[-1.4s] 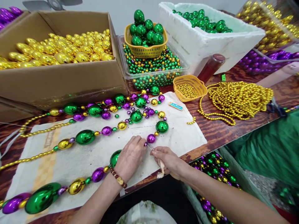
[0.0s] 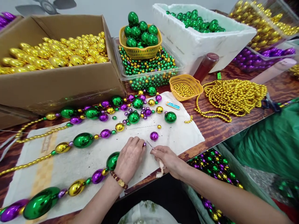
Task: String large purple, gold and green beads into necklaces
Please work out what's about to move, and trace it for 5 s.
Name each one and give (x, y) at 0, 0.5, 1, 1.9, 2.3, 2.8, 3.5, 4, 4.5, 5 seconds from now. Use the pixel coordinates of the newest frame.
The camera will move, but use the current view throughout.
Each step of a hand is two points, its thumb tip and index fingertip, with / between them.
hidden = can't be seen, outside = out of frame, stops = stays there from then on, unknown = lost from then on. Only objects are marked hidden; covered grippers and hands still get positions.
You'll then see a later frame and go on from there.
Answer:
small thread snips: (158, 160) (192, 108) (190, 110) (145, 116) (173, 99) (175, 112) stops
large round green bead: (171, 117) (187, 115) (189, 114) (145, 126) (164, 127) (174, 136) (163, 153) (147, 143) (125, 142) hidden
purple, gold and green bead necklace: (97, 177) (99, 175) (100, 175) (97, 176) (101, 173) (103, 172) (79, 187) (76, 189) (113, 175) (112, 158)
left hand: (144, 146)/(145, 146) (146, 145)/(147, 135) (147, 146)/(146, 133) (146, 145)/(147, 133) (149, 142)/(147, 130) (165, 136)/(166, 125) (131, 180)/(122, 159) (126, 179)/(116, 160) (123, 163)/(116, 143) (149, 133)/(152, 132)
right hand: (151, 150)/(153, 154) (191, 113)/(191, 110) (191, 113)/(191, 108) (147, 121)/(145, 116) (176, 99)/(175, 98) (173, 144)/(171, 131) (162, 161)/(165, 145) (144, 154)/(145, 134) (147, 130)/(147, 125) (198, 116)/(195, 118)

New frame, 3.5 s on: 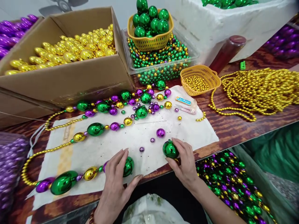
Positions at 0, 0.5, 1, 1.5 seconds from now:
large round green bead: (171, 149) (153, 137) (132, 136) hidden
purple, gold and green bead necklace: (91, 173) (88, 174) (120, 165) (119, 150)
left hand: (138, 172)/(129, 151) (133, 170)/(123, 152) (130, 155)/(123, 136) (157, 128)/(160, 127)
right hand: (169, 157)/(173, 141) (150, 149)/(152, 128) (154, 124)/(154, 120) (212, 112)/(209, 114)

